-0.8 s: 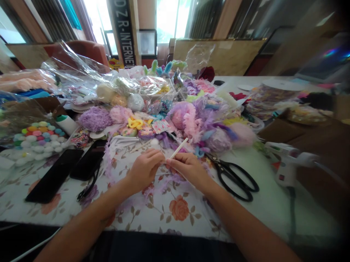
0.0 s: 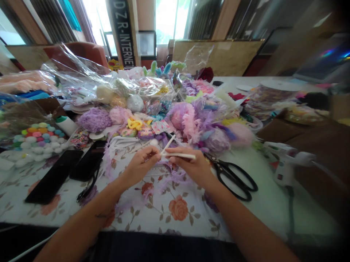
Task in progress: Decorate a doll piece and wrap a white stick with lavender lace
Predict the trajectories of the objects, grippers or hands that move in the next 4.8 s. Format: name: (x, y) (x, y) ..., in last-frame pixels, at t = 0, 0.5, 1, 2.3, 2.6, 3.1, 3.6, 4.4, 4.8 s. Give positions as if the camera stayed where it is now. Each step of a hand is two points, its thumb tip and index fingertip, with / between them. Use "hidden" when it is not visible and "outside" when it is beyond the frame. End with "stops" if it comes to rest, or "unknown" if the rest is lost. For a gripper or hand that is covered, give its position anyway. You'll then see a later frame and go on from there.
left hand: (161, 154)/(159, 159) (160, 156)/(160, 161) (162, 159)/(163, 163) (164, 160)/(165, 161) (161, 157)/(160, 160) (161, 158)/(159, 162) (163, 160)/(166, 156) (161, 159)/(160, 164) (163, 160)/(162, 164)
right hand: (171, 157)/(164, 150) (168, 157)/(166, 158) (165, 159)/(166, 169) (166, 157)/(169, 166) (165, 158)/(162, 161) (169, 154)/(168, 157) (167, 156)/(170, 164) (168, 156)/(166, 156) (166, 156)/(170, 164)

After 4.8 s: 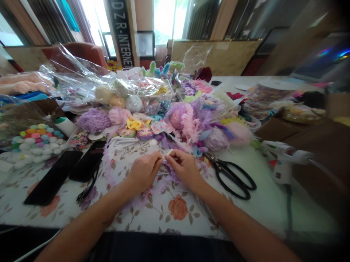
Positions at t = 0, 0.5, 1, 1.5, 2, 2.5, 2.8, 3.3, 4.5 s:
right hand: (165, 156)/(169, 164) (166, 157)/(161, 159) (168, 154)/(170, 163) (164, 158)/(163, 161) (168, 155)/(165, 155) (166, 158)/(163, 161) (170, 159)/(162, 159) (165, 157)/(169, 165) (164, 161)/(169, 169)

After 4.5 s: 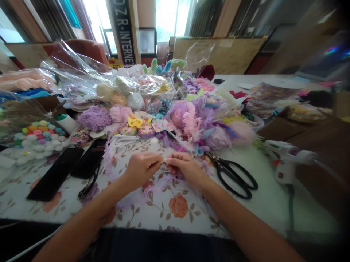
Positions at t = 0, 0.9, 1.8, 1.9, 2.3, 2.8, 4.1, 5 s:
white stick: (165, 159) (165, 158) (165, 155) (163, 155) (165, 162) (163, 151) (162, 147) (165, 154)
left hand: (161, 161)/(163, 164) (163, 161)/(164, 164) (162, 158)/(163, 159) (161, 158)/(162, 160) (164, 164)/(164, 167) (157, 150)/(156, 153) (133, 134)/(126, 123) (161, 157)/(163, 158)
right hand: (166, 159)/(170, 167) (166, 158)/(170, 167) (165, 156)/(168, 161) (164, 157)/(166, 162) (168, 164)/(169, 169) (170, 149)/(173, 155) (173, 148)/(177, 153) (167, 153)/(169, 155)

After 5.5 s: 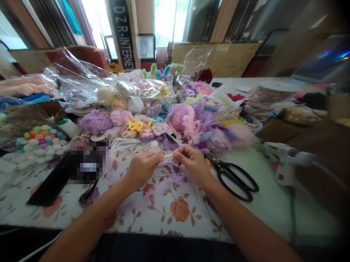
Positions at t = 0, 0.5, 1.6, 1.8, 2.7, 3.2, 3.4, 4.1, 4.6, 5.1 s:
white stick: (167, 156) (165, 154) (164, 154) (164, 154) (157, 150) stops
left hand: (161, 159)/(164, 159) (157, 153)/(156, 157) (157, 157)/(162, 155) (154, 153)/(158, 151) (135, 154)/(137, 159) unknown
right hand: (173, 152)/(176, 158) (175, 150)/(177, 156) (173, 153)/(170, 152) (174, 151)/(171, 150) (169, 155)/(167, 156) (165, 163)/(163, 163) (165, 163)/(163, 164) (166, 166)/(164, 165) (165, 165)/(165, 166) (165, 162)/(165, 167)

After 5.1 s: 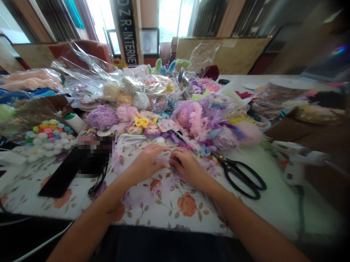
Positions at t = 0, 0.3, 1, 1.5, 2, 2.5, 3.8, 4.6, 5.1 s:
white stick: (162, 147) (162, 147) (162, 147) (162, 147) (168, 151) (174, 155) (169, 148) stops
white hot glue gun: (296, 160) (296, 160) (296, 160) (296, 160) (296, 160) (296, 160) (216, 174) (206, 173) (208, 172)
left hand: (167, 161)/(169, 149) (171, 162)/(175, 154) (169, 161)/(167, 167) (168, 158)/(163, 166) (169, 162)/(165, 170) (173, 163)/(170, 171) (166, 156)/(165, 164) (166, 157)/(168, 161) (166, 157)/(168, 161)
right hand: (171, 158)/(172, 164) (173, 160)/(174, 165) (171, 159)/(175, 164) (176, 151)/(178, 161) (166, 142)/(164, 146) (177, 157)/(175, 155) (201, 184)/(196, 186) (193, 179)/(195, 194) (193, 178)/(196, 195)

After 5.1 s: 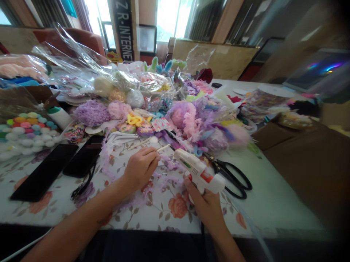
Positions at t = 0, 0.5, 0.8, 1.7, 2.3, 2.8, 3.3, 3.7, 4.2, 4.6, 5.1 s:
left hand: (158, 157)/(161, 161) (158, 154)/(159, 163) (158, 154)/(159, 163) (153, 152)/(156, 151) (154, 153)/(157, 152) (155, 153)/(158, 153) (156, 153)/(159, 153) stops

